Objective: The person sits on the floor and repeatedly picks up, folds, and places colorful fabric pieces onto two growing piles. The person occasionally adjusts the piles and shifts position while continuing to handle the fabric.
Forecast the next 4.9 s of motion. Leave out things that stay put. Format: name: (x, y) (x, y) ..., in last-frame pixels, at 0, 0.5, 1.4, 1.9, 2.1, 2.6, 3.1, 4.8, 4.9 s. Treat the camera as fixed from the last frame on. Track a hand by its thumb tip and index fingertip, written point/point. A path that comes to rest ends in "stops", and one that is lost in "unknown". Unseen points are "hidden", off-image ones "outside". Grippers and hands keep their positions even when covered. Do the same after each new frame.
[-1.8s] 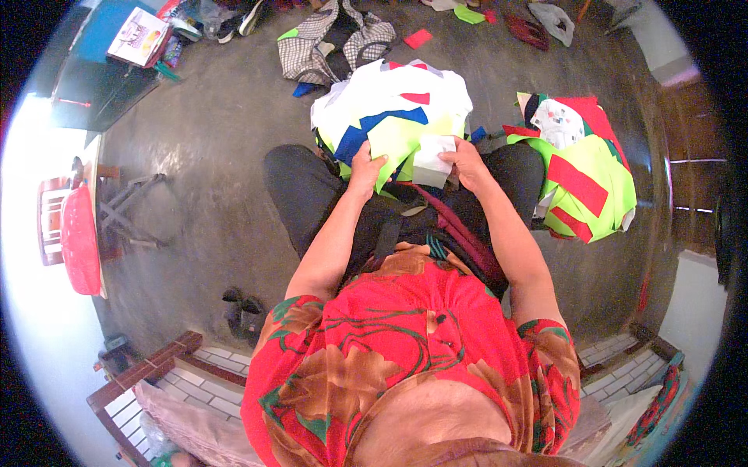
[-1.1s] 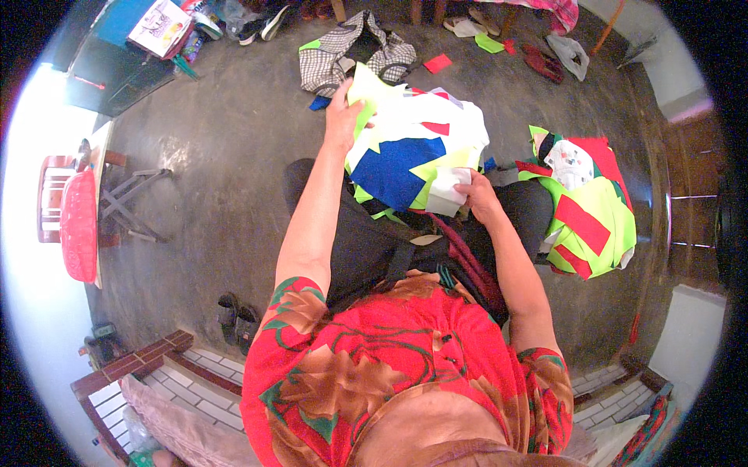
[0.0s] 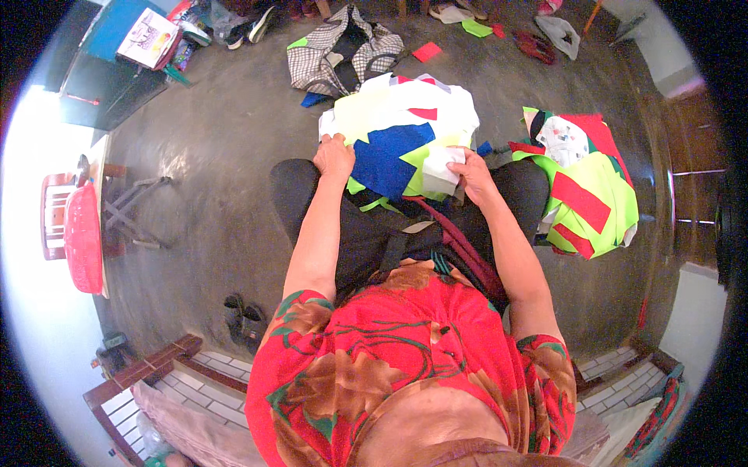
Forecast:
white fabric strip: (443, 169) (437, 163) (431, 171) (427, 174) (424, 177) (426, 178) stops
red fabric rectangle: (580, 202) (580, 202) (580, 202) (580, 202) (580, 202) (580, 202) (580, 202) (597, 203) (599, 202)
left hand: (349, 146)/(342, 139) (424, 185)/(421, 169) (413, 183)/(409, 173) (405, 181)/(400, 167) (402, 181)/(399, 163) (409, 187)/(417, 164) stops
right hand: (448, 166)/(446, 150) (443, 165)/(439, 148) (454, 157)/(453, 151) (449, 161)/(447, 150) (437, 173)/(435, 162) (434, 178)/(432, 165) (427, 177)/(426, 165) (603, 205)/(597, 195) (606, 206)/(600, 196)

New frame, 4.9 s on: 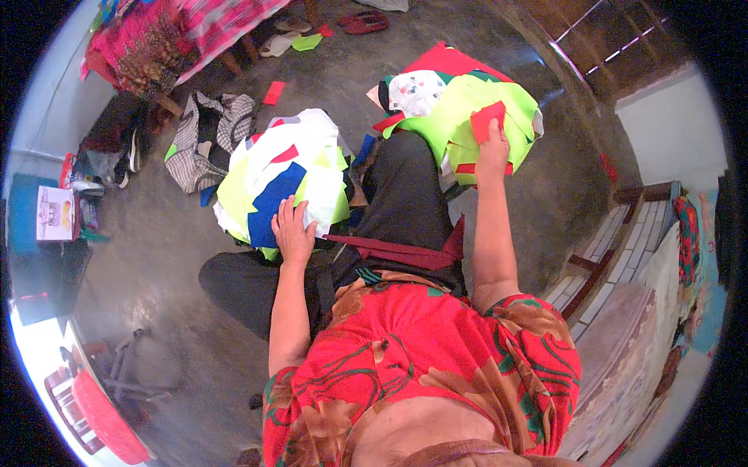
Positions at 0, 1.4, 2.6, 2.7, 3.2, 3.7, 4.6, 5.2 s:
red fabric rectangle: (487, 120) (330, 137) (314, 151) stops
triangular lime fabric piece: (479, 99) (479, 99) (479, 99) (479, 99) (479, 99) (479, 99) (486, 118) (441, 78)
right hand: (495, 119)/(485, 113) (332, 119)/(326, 124) (338, 171)/(332, 171) (353, 168)/(346, 166) (447, 148)/(455, 128) (456, 149)/(463, 129) (496, 102)/(500, 102) (449, 78)/(446, 71)

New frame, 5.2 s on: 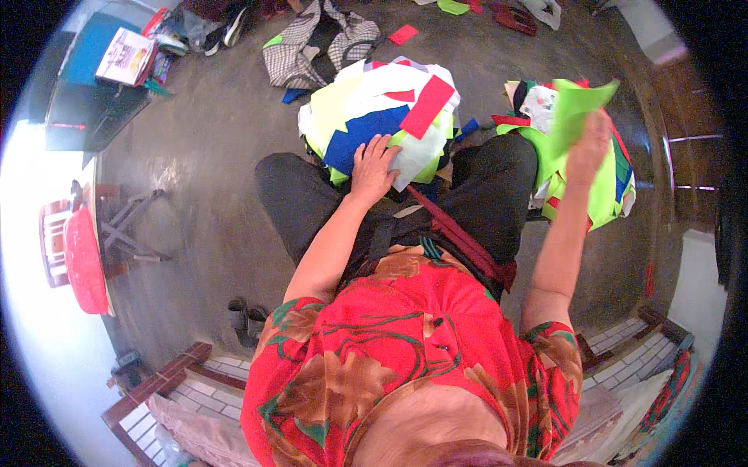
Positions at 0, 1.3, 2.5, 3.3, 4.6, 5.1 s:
triangular lime fabric piece: (577, 110) (431, 159) (396, 84) (403, 84) stops
left hand: (395, 173)/(398, 150) (414, 148)/(414, 141) (367, 73)/(368, 69) (383, 152)/(382, 132) stops
right hand: (585, 115)/(583, 106) (430, 135)/(426, 137) (460, 109)/(460, 105) (440, 114)/(439, 110) (555, 174)/(565, 155) (562, 161)/(567, 143)

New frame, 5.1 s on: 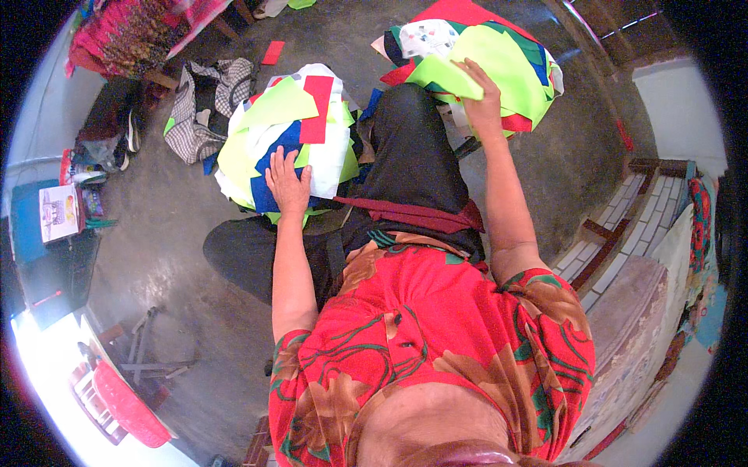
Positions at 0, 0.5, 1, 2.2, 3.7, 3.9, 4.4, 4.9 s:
large lime fabric piece: (450, 75) (491, 67) (480, 73) (403, 114) (395, 127) stops
white patterned fabric piece: (427, 39) (462, 37) (436, 49) (371, 143) (226, 145) (248, 149) (243, 153) (236, 158)
left hand: (308, 169)/(293, 152) (307, 170)/(293, 152) (308, 169)/(294, 151) (360, 163)/(327, 132) (210, 140)/(220, 131) (250, 164)/(251, 160) (261, 175)/(244, 172) (248, 177)/(235, 178)
right hand: (466, 82)/(461, 62) (513, 70)/(506, 61) (476, 94)/(478, 84) (422, 79)/(406, 84) (399, 101)/(396, 98) stops

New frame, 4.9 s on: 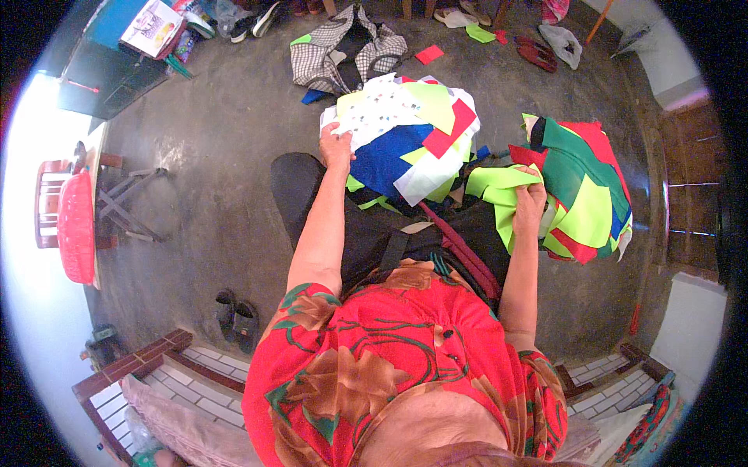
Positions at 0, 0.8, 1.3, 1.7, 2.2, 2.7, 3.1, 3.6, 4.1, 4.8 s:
large lime fabric piece: (500, 190) (501, 188) (501, 187) (498, 193) (501, 168) (467, 132) (435, 88) (419, 110) (420, 93) (412, 128)
left hand: (351, 133)/(338, 124) (372, 148)/(370, 133) (473, 182)/(468, 154) (493, 166)/(489, 163) (494, 101)/(488, 109) (479, 45)/(476, 43) (477, 33)/(469, 42) (418, 15)/(415, 22) (329, 110)/(336, 105) (399, 172)/(400, 154)
right hand: (517, 175)/(517, 171) (519, 176)/(519, 168) (514, 176)/(513, 168) (503, 186)/(506, 171) (519, 205)/(529, 183) (529, 217)/(538, 185) (483, 184)/(528, 144) (469, 131)/(473, 120) (501, 127)/(484, 110) (462, 161)/(456, 148)

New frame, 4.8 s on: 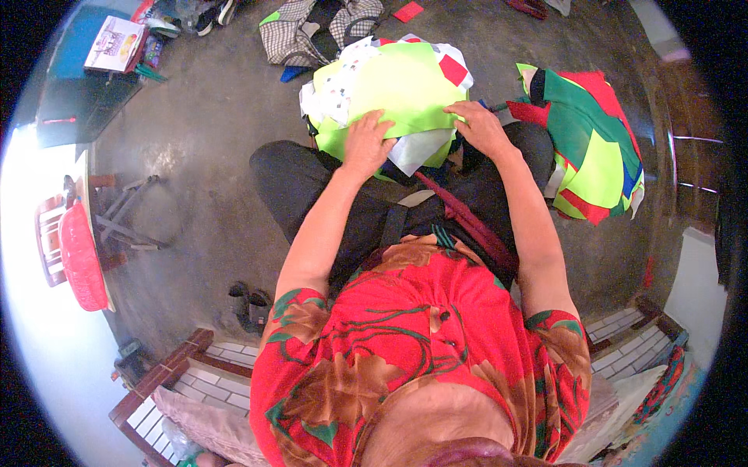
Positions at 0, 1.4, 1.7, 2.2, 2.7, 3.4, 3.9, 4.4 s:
small lime fabric panel: (598, 172) (598, 172) (598, 172) (598, 172) (598, 172) (623, 171) (516, 56) (439, 78)
left hand: (391, 141)/(390, 122) (389, 157)/(388, 145) (399, 149)/(399, 121) (395, 153)/(398, 122) (395, 153)/(399, 121) (400, 154)/(404, 124) stops
right hand: (458, 122)/(450, 109) (454, 121)/(452, 115) (445, 128)/(444, 116) (476, 109)/(481, 86) (575, 154)/(601, 155) (629, 184)/(622, 166) (542, 64)/(532, 55) (429, 118)/(433, 82)

